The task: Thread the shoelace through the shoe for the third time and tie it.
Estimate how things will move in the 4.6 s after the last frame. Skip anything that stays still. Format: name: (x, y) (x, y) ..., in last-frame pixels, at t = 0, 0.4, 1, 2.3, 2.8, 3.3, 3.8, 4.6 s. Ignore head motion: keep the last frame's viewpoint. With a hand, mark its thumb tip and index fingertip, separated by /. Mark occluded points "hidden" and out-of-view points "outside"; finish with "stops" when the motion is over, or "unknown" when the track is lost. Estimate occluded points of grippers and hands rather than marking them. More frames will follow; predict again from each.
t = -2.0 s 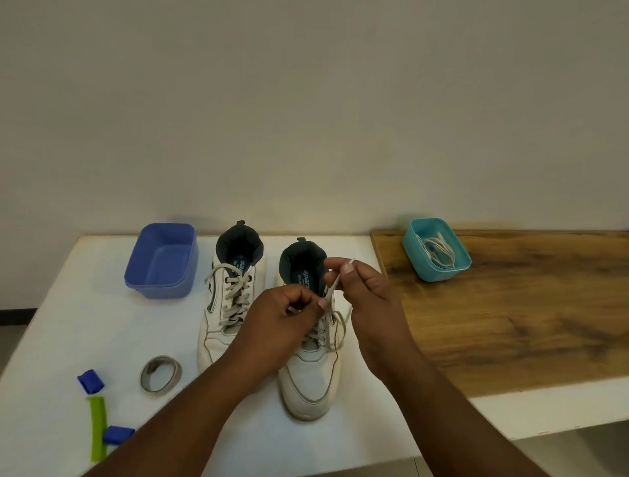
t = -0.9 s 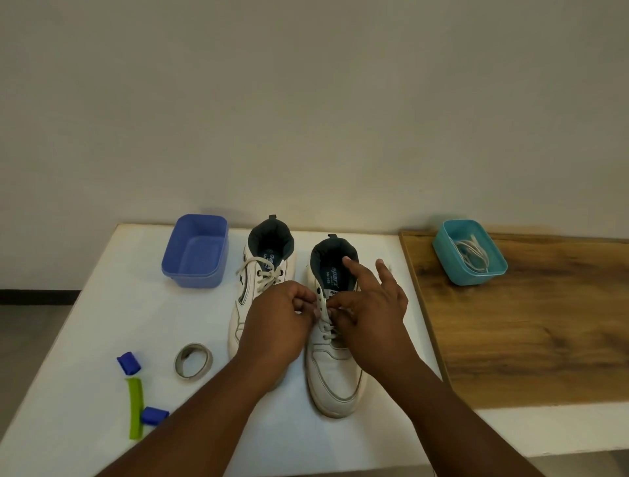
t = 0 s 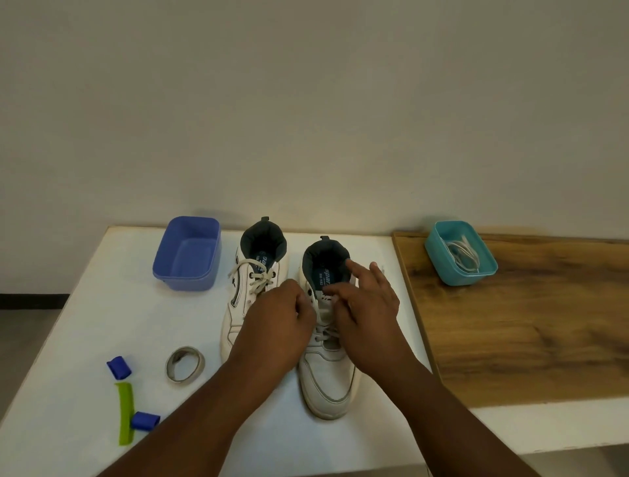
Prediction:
off-white shoelace: (323, 325) (334, 320) (334, 320) (340, 324) (325, 324) (318, 319) (320, 324) (317, 318)
left hand: (305, 296)/(306, 304) (222, 239)/(226, 242) (198, 225)/(218, 233) (339, 309)/(346, 320) (302, 285)/(303, 278) (309, 285)/(315, 298) (306, 297)/(312, 289) (312, 301)/(311, 292)
right hand: (336, 294)/(319, 289) (368, 306)/(364, 268) (368, 324)/(364, 325) (341, 279)/(328, 278) (332, 286)/(326, 280) (315, 299)/(309, 299) (328, 300)/(323, 298) (323, 299)/(317, 297)

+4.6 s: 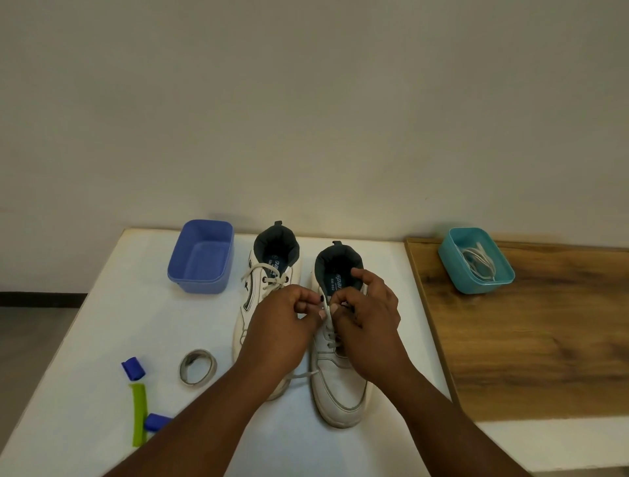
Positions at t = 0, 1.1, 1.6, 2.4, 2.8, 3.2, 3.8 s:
off-white shoelace: (328, 325) (328, 325) (319, 312) (329, 334) (332, 327) (339, 331) (342, 337)
left hand: (323, 308)/(323, 299) (221, 243)/(227, 242) (275, 259)/(286, 245) (346, 290)/(355, 288) (322, 279)/(330, 263) (336, 293)/(335, 289) (341, 307)/(344, 299)
right hand: (334, 305)/(328, 304) (337, 301)/(336, 288) (324, 306)/(316, 299) (333, 303)/(332, 333) (337, 298)/(351, 318) (348, 314)/(359, 308) (352, 314)/(361, 307)

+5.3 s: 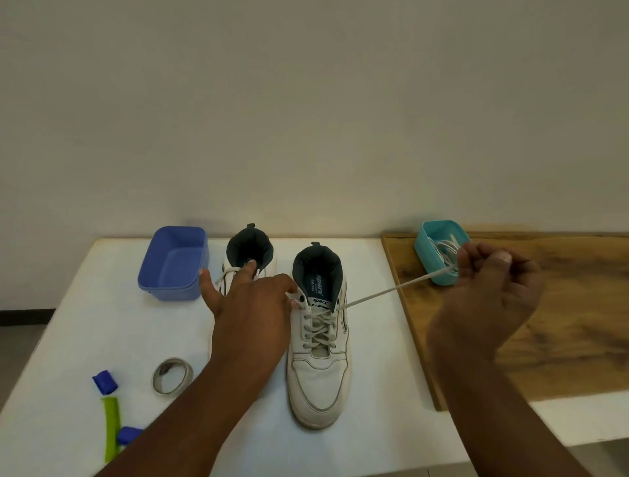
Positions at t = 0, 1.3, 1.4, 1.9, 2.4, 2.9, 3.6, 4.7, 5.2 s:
off-white shoelace: (320, 327) (321, 324) (321, 326) (318, 325) (322, 333) (325, 329) (326, 328) (326, 314) (329, 320)
left hand: (287, 308)/(293, 294) (321, 286)/(324, 270) (320, 285)/(331, 277) (306, 269)/(313, 272) (317, 294)/(323, 293) (314, 300)/(322, 305) (321, 291)/(326, 298) (342, 315)/(322, 254) (308, 297)/(323, 264)
right hand: (498, 252)/(495, 247) (330, 287)/(321, 293) (329, 288)/(321, 293) (329, 291)/(344, 285) (328, 303)/(338, 305) (341, 304)/(336, 302) (338, 301)/(334, 301) (355, 318)/(356, 309) (362, 334)/(354, 325)

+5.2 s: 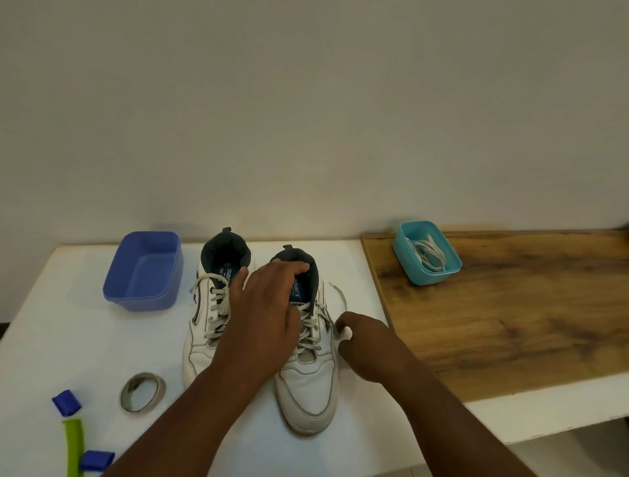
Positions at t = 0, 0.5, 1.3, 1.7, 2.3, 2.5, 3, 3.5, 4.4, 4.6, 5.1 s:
off-white shoelace: (311, 325) (343, 304) (354, 321) (321, 318) (301, 325) (299, 335) (293, 338) (299, 325) (291, 328) (289, 329) (295, 321)
left hand: (287, 303)/(303, 268) (330, 323)/(330, 310) (358, 328)/(351, 321) (309, 279)/(308, 255) (293, 283)/(289, 281) (283, 289)/(271, 282) (284, 282)/(263, 270) (268, 291)/(275, 283) (275, 305)/(284, 288) (277, 302)/(266, 286) (225, 255)/(221, 244)
right hand: (343, 338)/(335, 329) (373, 298)/(372, 315) (358, 283)/(344, 293) (340, 286)/(326, 279) (309, 292)/(297, 279) (286, 306)/(278, 288) (282, 309)/(273, 309) (305, 289)/(303, 293) (295, 301)/(290, 302) (290, 302)/(286, 299) (341, 312)/(330, 279)

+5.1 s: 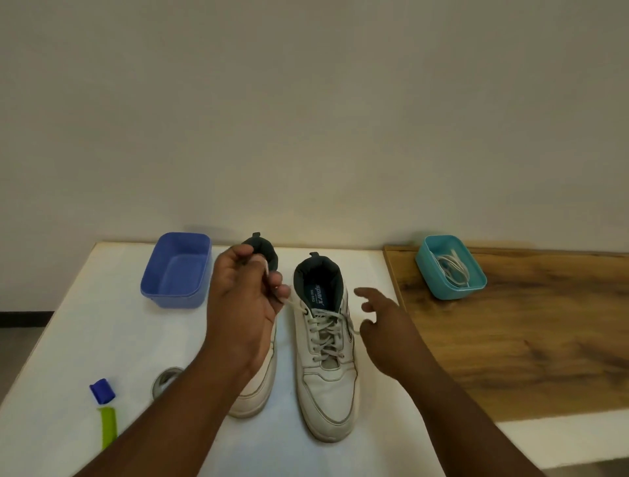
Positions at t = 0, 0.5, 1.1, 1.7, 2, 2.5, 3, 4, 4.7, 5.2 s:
off-white shoelace: (325, 328) (323, 329) (310, 371) (328, 325) stops
left hand: (261, 260)/(259, 249) (303, 314)/(296, 312) (312, 379)/(316, 404) (325, 318)/(330, 307) (316, 307)/(323, 308) (319, 306)/(323, 308) (323, 306)/(323, 307) (315, 313)/(306, 316) (315, 302)/(322, 308) (330, 326)/(331, 299)
right hand: (366, 322)/(355, 289) (367, 305)/(363, 315) (308, 356)/(278, 296) (312, 381)/(308, 375) (340, 306)/(335, 284) (326, 318)/(321, 303) (325, 315)/(321, 310) (372, 308)/(372, 307) (345, 306)/(338, 315) (335, 313)/(332, 315)

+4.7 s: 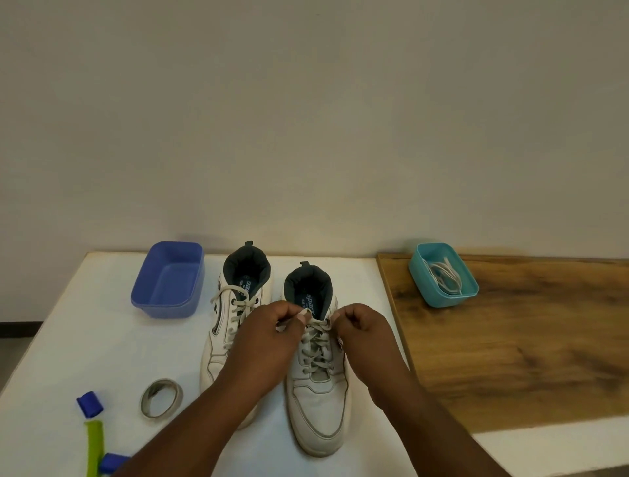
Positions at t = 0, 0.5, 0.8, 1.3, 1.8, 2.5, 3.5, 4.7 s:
left hand: (306, 310)/(313, 317) (321, 335)/(322, 307) (319, 324)/(322, 322) (310, 316)/(319, 316) (313, 316)/(322, 313) (307, 307)/(316, 312) (316, 319)/(319, 307) (315, 312)/(323, 320)
right hand: (337, 315)/(329, 324) (327, 322)/(323, 323) (320, 320)/(322, 320) (318, 322)/(313, 316) (328, 310)/(319, 311) (331, 307)/(317, 307) (328, 310)/(314, 306) (324, 317)/(325, 319)

